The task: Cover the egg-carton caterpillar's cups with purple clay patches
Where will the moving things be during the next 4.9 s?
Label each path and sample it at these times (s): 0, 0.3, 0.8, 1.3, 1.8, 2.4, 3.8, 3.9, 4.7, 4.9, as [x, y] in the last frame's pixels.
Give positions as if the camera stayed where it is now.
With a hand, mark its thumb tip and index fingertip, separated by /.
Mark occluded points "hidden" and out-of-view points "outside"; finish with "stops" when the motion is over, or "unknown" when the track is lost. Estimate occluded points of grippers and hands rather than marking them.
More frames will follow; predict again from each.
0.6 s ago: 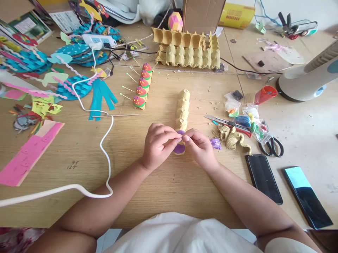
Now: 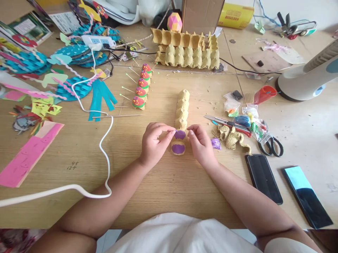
left hand: [174, 131]/[174, 131] [175, 133]/[176, 133] [178, 135]/[178, 135] [178, 136]/[179, 135] [176, 137]/[181, 135] [179, 136]/[174, 133] [180, 138]/[174, 129] [180, 138]/[174, 129] [179, 136]/[173, 126] [179, 137]/[173, 126]
right hand: [189, 130]/[187, 131] [185, 137]/[184, 133] [186, 132]/[189, 128] [187, 131]/[189, 129] [187, 132]/[189, 129] [184, 133]/[188, 132] stops

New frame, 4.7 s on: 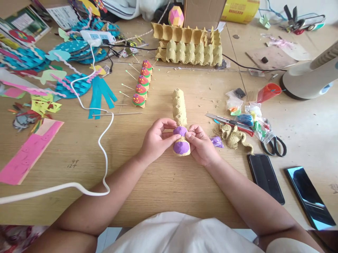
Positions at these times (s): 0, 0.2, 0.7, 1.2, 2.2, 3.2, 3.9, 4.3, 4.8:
left hand: [180, 135]/[174, 125] [180, 136]/[173, 125] [179, 135]/[172, 124] [175, 127]/[169, 124] [178, 130]/[182, 130] [178, 132]/[181, 134] [179, 133]/[181, 135] [178, 132]/[182, 132] [177, 131]/[183, 132]
right hand: [186, 133]/[191, 132] [187, 134]/[192, 132] [187, 134]/[192, 132] [189, 131]/[193, 130] [185, 136]/[191, 125] [188, 134]/[193, 128] [185, 138]/[185, 128] [187, 135]/[185, 122] [187, 136]/[186, 124]

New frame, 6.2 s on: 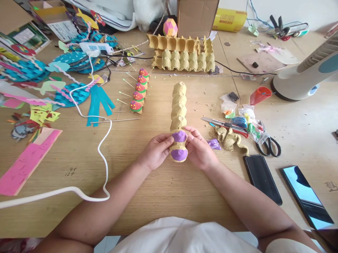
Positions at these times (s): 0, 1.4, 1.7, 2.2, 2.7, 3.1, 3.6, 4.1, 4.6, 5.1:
egg-carton strip with purple clay patches: [178, 122] [178, 116] [175, 116] [175, 117] [175, 116] [175, 117] [175, 116] [176, 116] [177, 117] [178, 120]
right hand: [186, 134]/[185, 128] [185, 138]/[185, 132] [183, 139]/[182, 134] [183, 139]/[182, 135] [181, 141]/[181, 136] [182, 140]/[181, 135] [182, 140]/[181, 135] [184, 138]/[185, 132] [186, 136]/[186, 131] [186, 135]/[186, 131]

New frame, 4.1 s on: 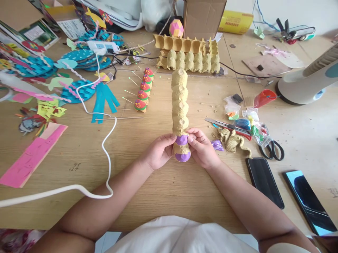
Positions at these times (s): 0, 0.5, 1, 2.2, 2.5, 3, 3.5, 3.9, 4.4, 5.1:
right hand: [188, 138]/[189, 132] [190, 136]/[190, 131] [190, 135]/[190, 131] [191, 134]/[191, 131] [191, 134]/[191, 131] [190, 136]/[190, 132] [190, 135]/[190, 131] [188, 138]/[188, 132] [188, 139]/[192, 136] [187, 140]/[192, 138]

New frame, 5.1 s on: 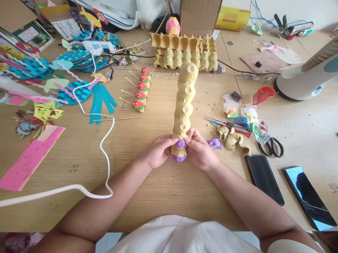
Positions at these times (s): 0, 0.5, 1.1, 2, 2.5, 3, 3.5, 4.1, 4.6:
egg-carton strip with purple clay patches: [183, 113] [183, 112] [184, 114] [183, 111] [184, 112] [184, 116] [181, 121] [180, 123] [180, 124]
left hand: [178, 138]/[181, 141] [179, 140]/[180, 143] [178, 137]/[183, 138] [179, 138]/[180, 142] [179, 138]/[184, 140] [179, 137]/[182, 139] [177, 132]/[182, 136] [174, 131]/[181, 133] [175, 131]/[179, 133]

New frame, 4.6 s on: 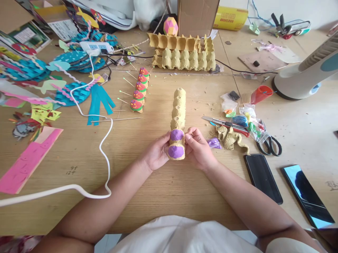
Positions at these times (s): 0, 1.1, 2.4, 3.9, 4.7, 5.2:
left hand: [173, 131]/[178, 133] [173, 132]/[179, 133] [178, 138]/[178, 139] [176, 133]/[178, 137] [178, 135]/[180, 139] [174, 132]/[177, 135]
right hand: [185, 135]/[189, 135] [181, 138]/[189, 135] [179, 138]/[177, 129] [179, 139]/[180, 135] [179, 139]/[182, 138] [181, 137]/[178, 134]

